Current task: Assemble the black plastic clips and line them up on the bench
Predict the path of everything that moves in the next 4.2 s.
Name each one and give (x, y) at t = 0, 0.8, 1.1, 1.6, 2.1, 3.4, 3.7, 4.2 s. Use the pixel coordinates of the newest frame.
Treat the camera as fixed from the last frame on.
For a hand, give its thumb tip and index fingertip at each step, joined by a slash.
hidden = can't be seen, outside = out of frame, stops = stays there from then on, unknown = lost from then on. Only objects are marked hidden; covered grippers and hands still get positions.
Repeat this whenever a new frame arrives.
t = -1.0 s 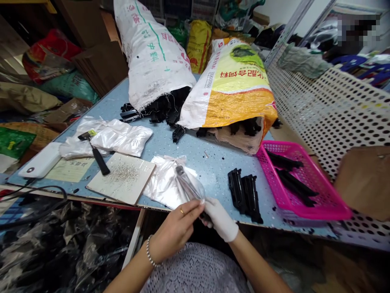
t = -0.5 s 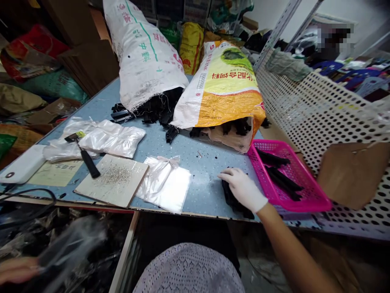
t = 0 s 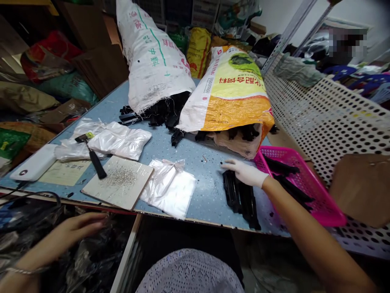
black plastic clip: (231, 190) (212, 179) (206, 202) (196, 211) (203, 209) hidden hidden hidden
black plastic clip: (248, 204) (248, 204) (248, 204) (248, 204) (248, 204) (250, 207) (241, 205) (236, 199)
clear plastic bag: hidden hidden hidden (183, 194) (195, 195) hidden hidden hidden
left hand: (108, 222)/(109, 217) (179, 191)/(184, 190) (176, 192)/(181, 181) (175, 196)/(187, 185) (182, 225)/(197, 212) (128, 237)/(128, 233) (139, 239)/(137, 240) (183, 191)/(184, 195)
right hand: (235, 172)/(221, 167) (218, 189)/(213, 196) (212, 205)/(207, 217) (204, 206)/(195, 221) (206, 206)/(198, 224) (258, 193)/(243, 185) (251, 201)/(249, 198) (239, 211)/(239, 204)

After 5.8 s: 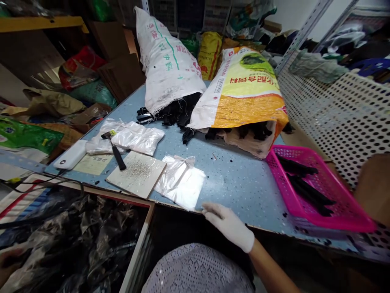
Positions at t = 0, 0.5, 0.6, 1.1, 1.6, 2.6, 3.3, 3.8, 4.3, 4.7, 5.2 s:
black plastic clip: (188, 135) (188, 135) (188, 135) (200, 136) (222, 165) (212, 182) (212, 181) (216, 187) (213, 192) (239, 197) (245, 202)
black plastic clip: hidden hidden hidden hidden (240, 160) (248, 155) (248, 155) (248, 155) (248, 155) (245, 156) (235, 170)
right hand: (207, 213)/(201, 206) (230, 164)/(226, 159) (228, 146)/(226, 141) (210, 131)/(212, 130) (239, 153)/(233, 151) (213, 207)/(218, 204) (220, 208)/(222, 213) (216, 208)/(226, 231) (216, 216)/(222, 232) (241, 155)/(243, 164) (238, 168)/(238, 168)

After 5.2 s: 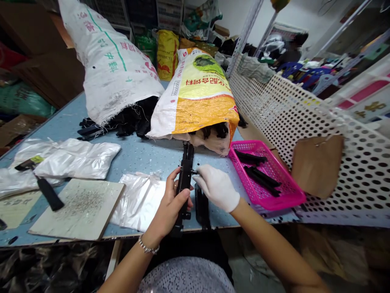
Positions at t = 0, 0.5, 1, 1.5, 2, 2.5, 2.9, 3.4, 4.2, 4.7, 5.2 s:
black plastic clip: (184, 189) (178, 215) (178, 226) (176, 224) (170, 226) (166, 209) (185, 202) (190, 200) (205, 194) stops
black plastic clip: (188, 152) (188, 152) (188, 152) (188, 152) (188, 152) (188, 152) (186, 159) (183, 187) (170, 201) (174, 197) (190, 206)
right hand: (196, 177)/(198, 176) (195, 186)/(197, 201) (194, 186)/(195, 194) (191, 198)/(200, 204) (187, 201)/(195, 201) (174, 231)/(184, 238) (186, 167)/(190, 171) (179, 179)/(175, 194) (183, 186)/(190, 187) (181, 217)/(189, 212) unknown

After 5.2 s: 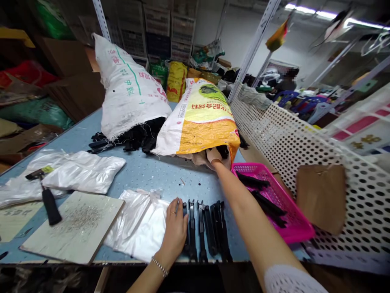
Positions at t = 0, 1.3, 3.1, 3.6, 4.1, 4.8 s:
black plastic clip: (189, 231) (189, 217) stops
black plastic clip: hidden (167, 217) (181, 228) stops
black plastic clip: hidden hidden hidden hidden (196, 163) (170, 227)
left hand: (186, 215)/(183, 200) (176, 202)/(176, 197) (177, 204)/(177, 194) (169, 202)/(169, 195) (168, 195)/(170, 189) (180, 217)/(179, 224)

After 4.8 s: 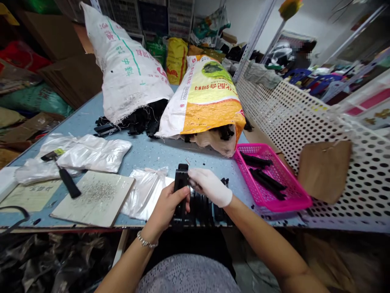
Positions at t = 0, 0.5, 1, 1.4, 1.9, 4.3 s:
black plastic clip: (193, 209) (193, 209) (193, 209) (193, 209) (193, 209) (187, 163)
black plastic clip: (180, 195) (171, 205) (168, 260) (170, 224) (175, 216) hidden
left hand: (189, 187)/(188, 195) (175, 191)/(180, 186) (184, 227)/(191, 284) (163, 199)/(164, 200) (159, 197)/(155, 196) (113, 236)/(116, 235)
right hand: (189, 169)/(195, 183) (180, 225)/(186, 238) (197, 245)/(186, 233) (181, 234)/(174, 241) (190, 217)/(176, 232) (197, 168)/(193, 158)

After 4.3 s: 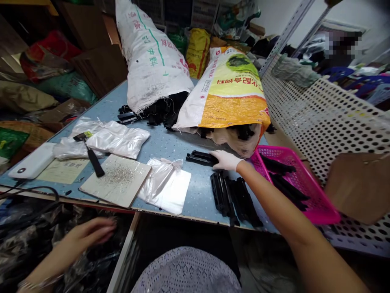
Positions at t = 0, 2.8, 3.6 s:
black plastic clip: (221, 194) (206, 158) (201, 187)
left hand: (133, 216)/(134, 215) (113, 225)/(116, 223) (174, 190)/(177, 190)
right hand: (213, 165)/(209, 154) (213, 171)/(215, 162) (204, 187)/(200, 198)

